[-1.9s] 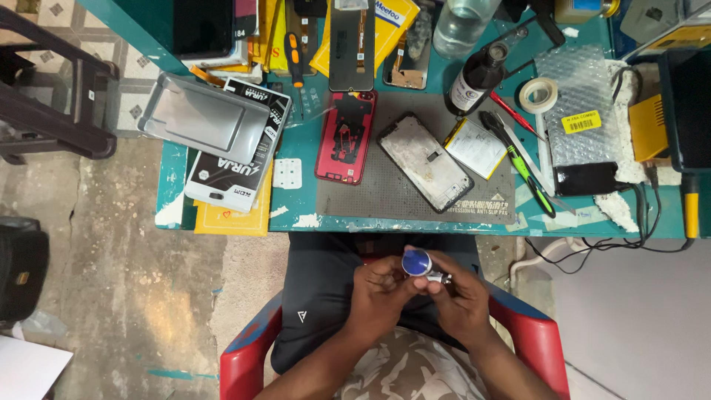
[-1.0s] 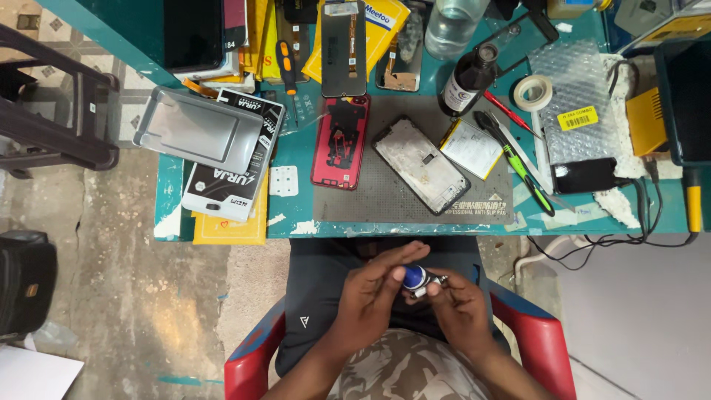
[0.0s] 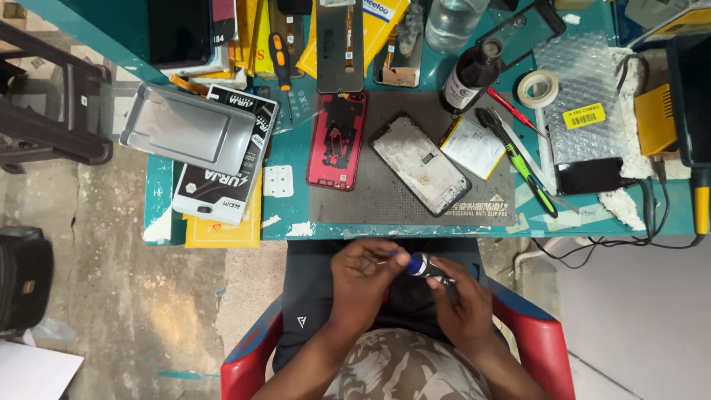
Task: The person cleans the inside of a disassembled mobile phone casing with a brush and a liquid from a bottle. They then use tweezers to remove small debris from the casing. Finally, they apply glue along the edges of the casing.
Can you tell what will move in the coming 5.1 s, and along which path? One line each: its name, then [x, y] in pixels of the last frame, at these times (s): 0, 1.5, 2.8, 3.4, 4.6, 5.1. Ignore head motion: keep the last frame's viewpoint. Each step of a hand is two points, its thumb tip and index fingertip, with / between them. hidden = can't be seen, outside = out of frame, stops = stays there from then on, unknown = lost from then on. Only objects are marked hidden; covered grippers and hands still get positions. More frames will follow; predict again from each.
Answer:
glue tube with blue nozzle: [428, 269] [540, 268] [504, 265] [551, 221] [477, 182] [474, 180]
black phone casing with gray inner plate: [421, 163] [499, 196] [448, 208] [444, 180] stops
small blue glue cap: [394, 253] hidden [410, 95] stops
left hand: [403, 255]/[395, 245] [469, 179]/[446, 132] [470, 285]/[446, 164] [474, 254]/[404, 123] [466, 249]/[419, 123] [465, 249]/[423, 122]
right hand: [436, 277]/[439, 259] [562, 283]/[540, 248] [529, 283]/[503, 256] [555, 232]/[569, 207] [484, 204]/[489, 175] [479, 203]/[483, 172]

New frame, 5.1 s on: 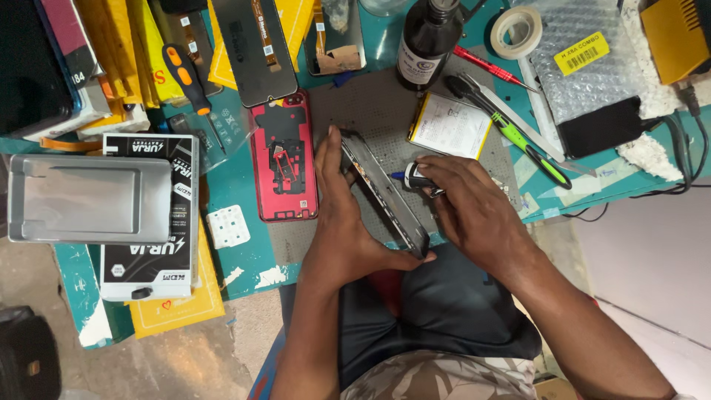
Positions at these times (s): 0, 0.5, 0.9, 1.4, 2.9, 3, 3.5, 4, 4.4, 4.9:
glue tube with blue nozzle: [420, 178] [421, 180] [421, 182] [423, 184] [428, 198] [429, 198] [430, 204] [433, 210] [436, 216] [440, 227]
right hand: [435, 200]/[425, 168] [437, 203]/[426, 169] [438, 205]/[428, 173] [440, 205]/[430, 176] [446, 217]/[436, 189] [446, 218]/[437, 190] [448, 225]/[438, 194] [451, 232]/[441, 202] [454, 240]/[445, 210] [460, 252]/[450, 220]

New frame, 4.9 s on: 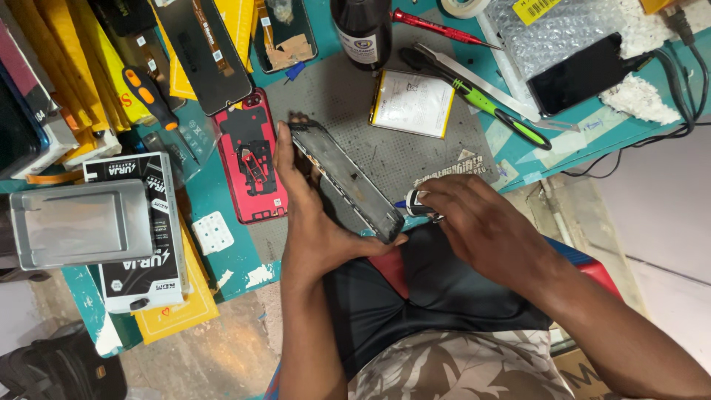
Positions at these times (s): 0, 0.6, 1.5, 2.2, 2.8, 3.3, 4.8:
glue tube with blue nozzle: [419, 204] [426, 216] [427, 163] [373, 156] [372, 157] [373, 162] [377, 168]
black phone casing with gray inner plate: [347, 182] [346, 184] [366, 219] stops
left hand: [406, 243]/[278, 129] [404, 246]/[280, 129] [410, 289]/[303, 160] [415, 291]/[312, 158] stops
right hand: [446, 227]/[426, 197] [453, 239]/[434, 213] [439, 177]/[435, 150] [407, 187]/[382, 146] [406, 187]/[380, 147] [404, 186]/[380, 152] [409, 190]/[384, 157]

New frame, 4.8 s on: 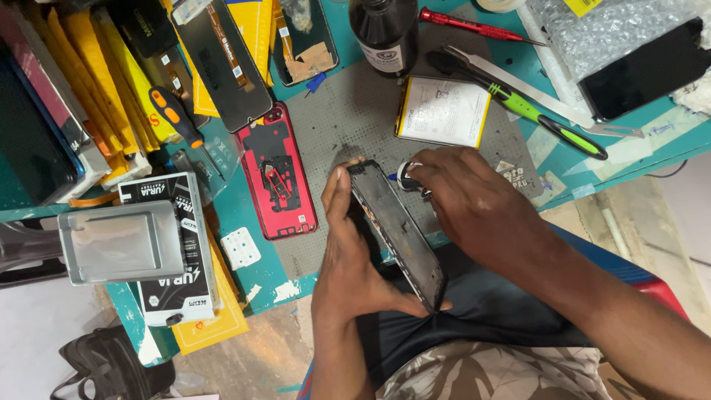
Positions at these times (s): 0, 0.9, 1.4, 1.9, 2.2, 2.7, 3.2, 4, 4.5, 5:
glue tube with blue nozzle: [410, 178] [415, 186] [419, 191] [524, 160] [460, 191] [448, 173] [481, 142] [395, 187] stops
black phone casing with gray inner plate: [397, 234] [396, 234] [396, 234] [369, 236] [374, 259] [389, 255] [349, 263] [343, 270] stops
left hand: [447, 311]/[338, 175] [446, 308]/[335, 173] [446, 307]/[336, 172] [451, 305]/[314, 207] [426, 261]/[287, 278] [385, 342]/[339, 208] [415, 282]/[345, 211] [407, 269]/[340, 218] stops
right hand: [445, 200]/[417, 167] [448, 212]/[424, 183] [453, 219]/[427, 187] [539, 176]/[528, 147] [484, 199]/[456, 188] [464, 181]/[440, 168] [501, 150]/[490, 126] [424, 216]/[403, 178] [419, 212]/[397, 181] [417, 213]/[397, 184]

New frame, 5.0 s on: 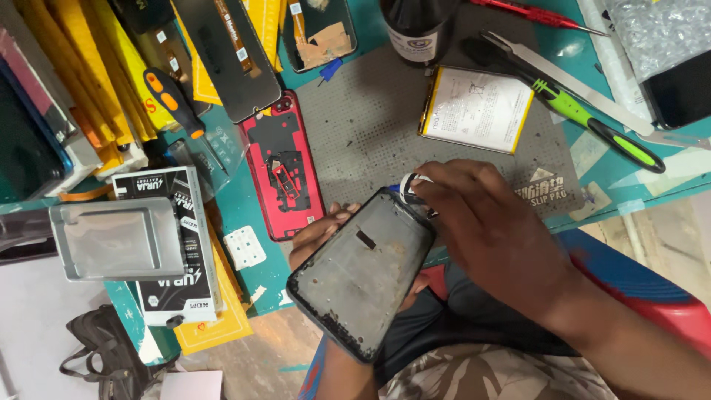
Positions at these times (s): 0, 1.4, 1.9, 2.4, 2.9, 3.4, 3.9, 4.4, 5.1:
glue tube with blue nozzle: [413, 190] [425, 201] [429, 204] [433, 206] [436, 210] [438, 213] [438, 213] [442, 217] [447, 220]
right hand: [441, 217]/[423, 185] [452, 227]/[435, 199] [456, 230]/[438, 203] [456, 233]/[440, 205] [462, 235]/[443, 206] [465, 236]/[448, 211] [466, 237]/[448, 211] [470, 241]/[450, 213] [478, 246]/[457, 216]

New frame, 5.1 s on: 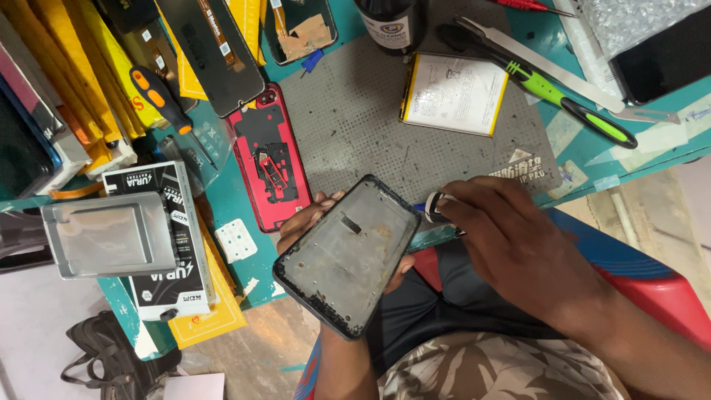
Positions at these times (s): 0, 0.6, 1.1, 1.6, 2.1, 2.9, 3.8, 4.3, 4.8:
glue tube with blue nozzle: [435, 208] [439, 213] [472, 220] [412, 210] [387, 221] [463, 172] [385, 149] [382, 154] [382, 156]
black phone casing with gray inner plate: [348, 256] [346, 256] [344, 258] [367, 231] [332, 239] [387, 229] [384, 235] stops
left hand: [416, 255]/[336, 201] [417, 253]/[335, 199] [418, 251]/[322, 202] [409, 253]/[337, 227] [323, 343]/[310, 209] [441, 312]/[339, 214] [447, 328]/[340, 226] stops
right hand: [467, 232]/[445, 203] [472, 240]/[449, 207] [485, 240]/[475, 203] [427, 221]/[406, 200] [398, 234]/[380, 211] [464, 188]/[456, 156] [415, 179]/[394, 138] [412, 185]/[392, 143] [413, 186]/[390, 145]

